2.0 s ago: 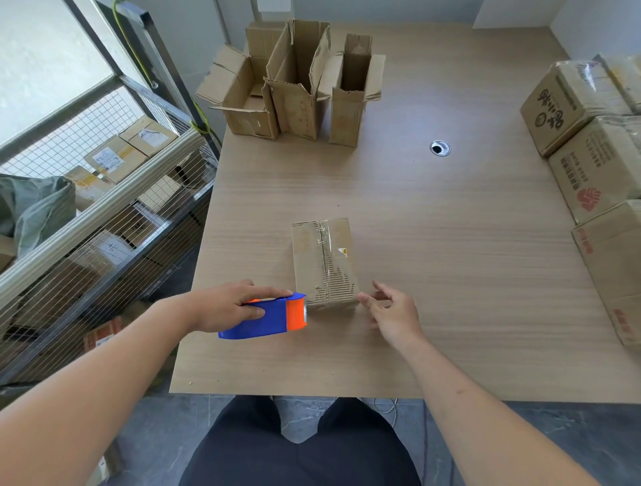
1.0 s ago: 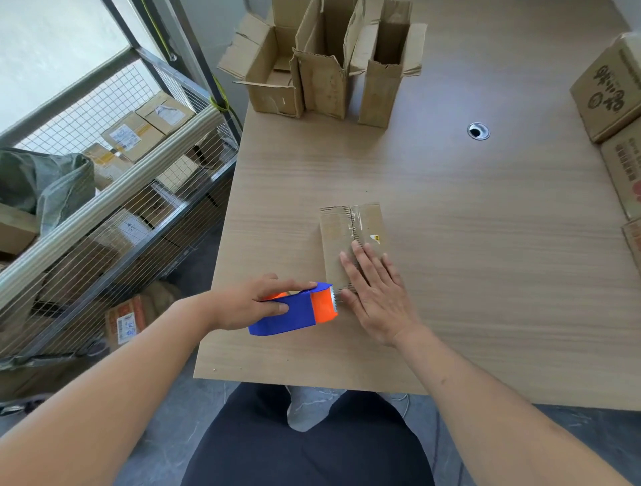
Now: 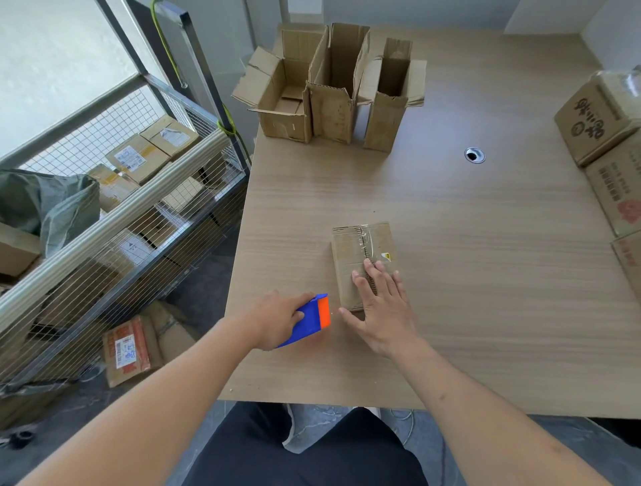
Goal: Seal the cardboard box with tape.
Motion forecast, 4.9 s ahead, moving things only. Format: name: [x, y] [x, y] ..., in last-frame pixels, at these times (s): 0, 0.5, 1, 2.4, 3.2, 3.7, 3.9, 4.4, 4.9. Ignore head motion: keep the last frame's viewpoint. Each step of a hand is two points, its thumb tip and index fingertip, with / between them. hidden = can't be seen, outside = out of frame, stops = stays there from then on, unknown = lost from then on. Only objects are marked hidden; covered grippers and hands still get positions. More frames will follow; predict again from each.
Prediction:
blue and orange tape dispenser: [298, 321] [312, 318] [306, 293] [271, 273] [295, 295] [310, 312] [320, 324] [274, 309] [268, 293]
small taped cardboard box with yellow sticker: [364, 266] [367, 266] [366, 266] [345, 251] stops
left hand: [300, 308]/[312, 288] [311, 307]/[314, 293] [300, 288]/[306, 260] [253, 289]/[287, 251] [271, 311]/[310, 274] [287, 321]/[330, 278] [304, 320]/[343, 285] [265, 301]/[302, 276] [265, 285]/[298, 267]
right hand: [342, 307]/[354, 272] [341, 303]/[359, 279] [339, 314]/[359, 278] [314, 269]/[307, 257] [330, 285]/[329, 286] [341, 288]/[343, 291] [356, 291]/[352, 291] [383, 288]/[382, 290] [377, 290]/[377, 287]

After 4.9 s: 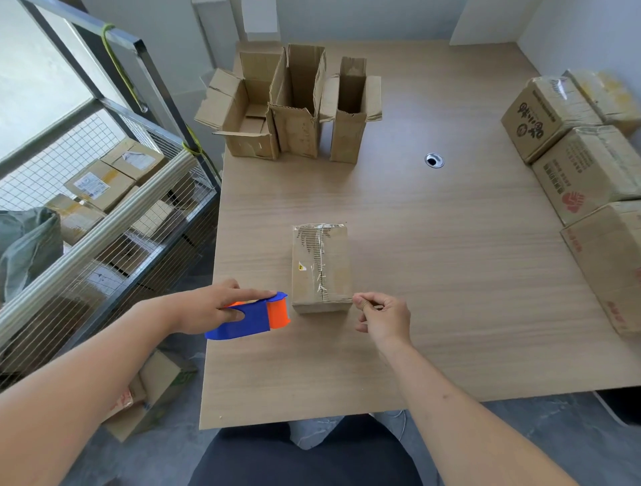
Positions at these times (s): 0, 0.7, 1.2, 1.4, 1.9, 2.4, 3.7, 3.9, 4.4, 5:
blue and orange tape dispenser: [248, 318] [256, 308] [271, 312] [275, 311] [259, 316] [287, 309] [274, 293] [260, 307] stops
small taped cardboard box with yellow sticker: [322, 268] [316, 264] [317, 258] [321, 256] [323, 257] [323, 258] [322, 260] [327, 266] [334, 273] [335, 273]
left hand: [244, 309]/[275, 287] [253, 296]/[287, 280] [265, 301]/[296, 280] [266, 303]/[294, 279] [248, 304]/[272, 280] [271, 310]/[288, 277] [280, 311]/[278, 284] [300, 315]/[306, 295] [313, 322]/[326, 303] [302, 328]/[323, 302]
right hand: [354, 300]/[355, 298] [326, 309]/[331, 296] [325, 291]/[328, 268] [324, 282]/[337, 253] [315, 285]/[334, 252] [304, 293]/[333, 252] [300, 306]/[336, 259] [314, 328]/[340, 270] [355, 327]/[348, 285] [371, 318]/[365, 296]

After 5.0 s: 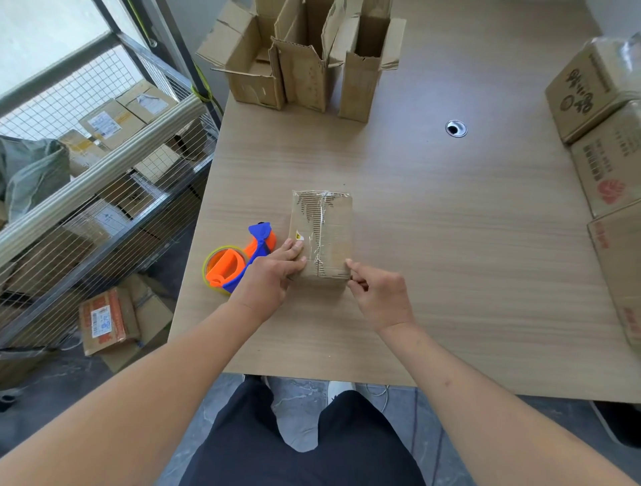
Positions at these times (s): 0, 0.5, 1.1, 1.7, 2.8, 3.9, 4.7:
small taped cardboard box with yellow sticker: [322, 234] [336, 237] [333, 237] [333, 237] [355, 244] [356, 229] [351, 233]
left hand: [277, 285]/[302, 261] [296, 286]/[322, 269] [309, 300]/[321, 275] [302, 297]/[321, 272] [317, 246]/[345, 232] [337, 274]/[336, 242] [317, 268]/[330, 259]
right hand: [350, 285]/[347, 261] [357, 281]/[383, 288] [347, 275]/[363, 236] [339, 275]/[366, 241] [384, 290]/[382, 234] [348, 284]/[356, 256] [369, 288]/[362, 256]

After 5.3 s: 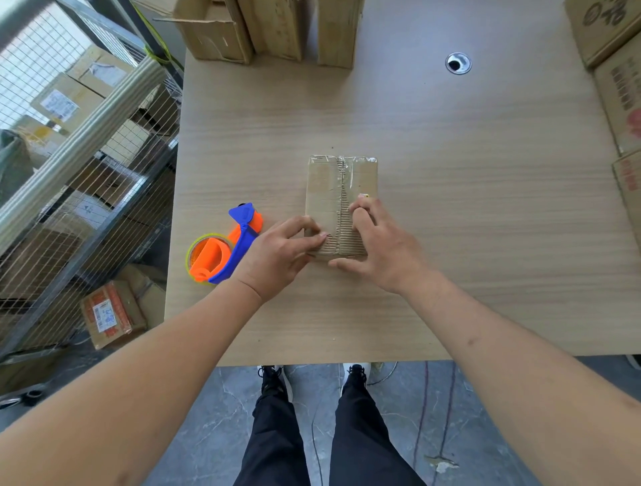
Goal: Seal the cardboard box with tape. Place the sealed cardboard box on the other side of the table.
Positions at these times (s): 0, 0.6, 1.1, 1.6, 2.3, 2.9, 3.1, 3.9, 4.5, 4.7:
small taped cardboard box with yellow sticker: [342, 207] [339, 205] [342, 203] [340, 198] [340, 134] outside hidden outside outside outside
left hand: [310, 254]/[324, 235] [301, 253]/[318, 236] [269, 237]/[285, 206] [277, 219]/[281, 180] [211, 123]/[226, 40] unknown
right hand: [334, 260]/[352, 216] [314, 263]/[337, 221] [299, 247]/[333, 217] [298, 237]/[331, 179] [233, 183]/[335, 69] unknown

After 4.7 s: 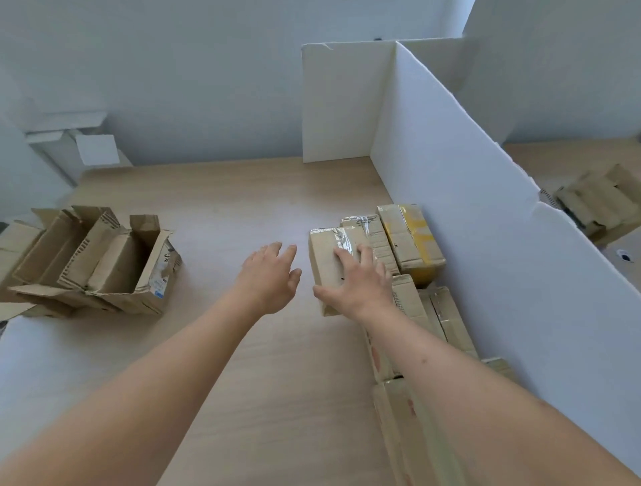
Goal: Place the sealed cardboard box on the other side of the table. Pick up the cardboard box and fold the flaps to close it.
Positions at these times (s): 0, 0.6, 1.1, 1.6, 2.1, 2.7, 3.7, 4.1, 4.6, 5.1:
small taped cardboard box with yellow sticker: [340, 268] [319, 258] [325, 271] stops
narrow brown cardboard box: [139, 268] [139, 268] [139, 268] [139, 268] [139, 268] [139, 265] [97, 451] [88, 483] outside outside
left hand: [297, 268]/[290, 246] [288, 265]/[282, 247] [289, 274]/[285, 259] [263, 278]/[257, 258] [132, 305]/[128, 282] [73, 329]/[77, 298] outside/[38, 432] outside/[5, 447] outside outside/[22, 469]
right hand: [315, 288]/[337, 252] [298, 282]/[318, 251] [302, 278]/[325, 261] [274, 272]/[284, 257] [150, 304]/[164, 290] [121, 306]/[118, 303] outside outside outside outside

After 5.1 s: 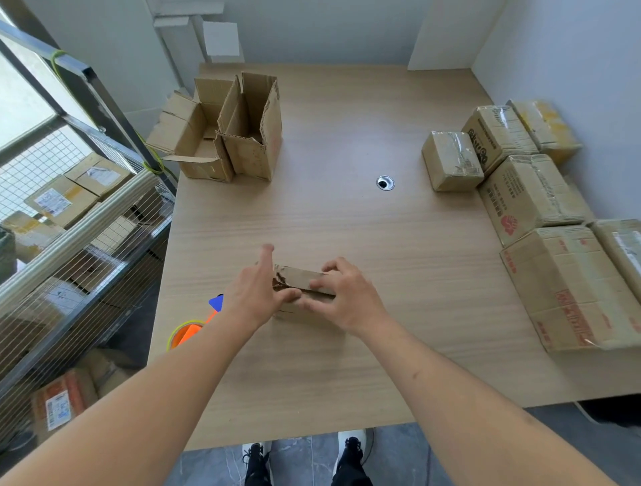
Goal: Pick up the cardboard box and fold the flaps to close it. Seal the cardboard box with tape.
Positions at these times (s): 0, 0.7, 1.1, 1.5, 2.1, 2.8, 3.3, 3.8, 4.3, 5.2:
blue and orange tape dispenser: [197, 324] [215, 318] [205, 320] [247, 300] [256, 300] [248, 296] [258, 300] [259, 301] [261, 302] [176, 307]
narrow brown cardboard box: [306, 293] [286, 296] [277, 297] [268, 322] [283, 321] [283, 321] [283, 321] [283, 321] [284, 321] [266, 320]
left hand: [299, 292]/[276, 254] [215, 328]/[216, 297] [210, 340]/[194, 292] [223, 323]/[248, 279] [224, 314]/[270, 280] [252, 308]/[263, 273] [257, 312]/[273, 277] [261, 312]/[274, 279] [262, 314]/[275, 281] [190, 302]/[209, 295]
right hand: [301, 299]/[310, 289] [291, 293]/[287, 283] [287, 298]/[279, 289] [289, 316]/[283, 289] [294, 299]/[288, 293] [334, 288]/[332, 296] [345, 304]/[343, 311] [336, 307]/[334, 312] [331, 295]/[330, 280] [315, 290]/[306, 283]

